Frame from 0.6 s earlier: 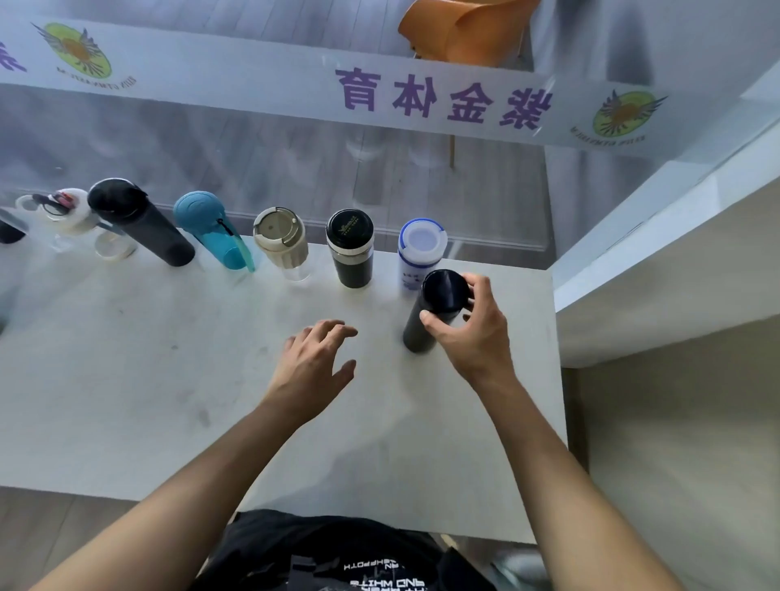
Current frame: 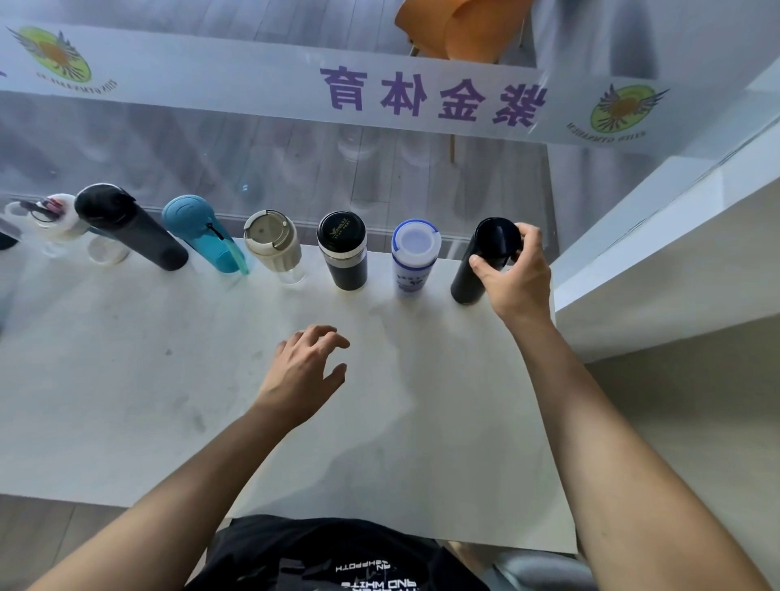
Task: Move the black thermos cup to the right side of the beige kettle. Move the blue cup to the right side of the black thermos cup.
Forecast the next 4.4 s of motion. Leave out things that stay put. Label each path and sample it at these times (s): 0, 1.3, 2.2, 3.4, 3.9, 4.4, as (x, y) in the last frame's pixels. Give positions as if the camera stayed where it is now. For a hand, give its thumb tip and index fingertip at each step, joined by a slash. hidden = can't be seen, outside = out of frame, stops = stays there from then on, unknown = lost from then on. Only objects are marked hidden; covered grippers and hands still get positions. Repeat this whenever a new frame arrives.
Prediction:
green translucent water bottle: hidden outside outside outside (191, 468) (405, 444)
left hand: (342, 367)/(342, 346) (116, 422)/(112, 393) outside outside (19, 480)/(33, 449) (254, 450)/(268, 426)
right hand: (473, 257)/(509, 233) (196, 391)/(197, 347) outside outside (117, 510)/(165, 476) (361, 465)/(425, 441)

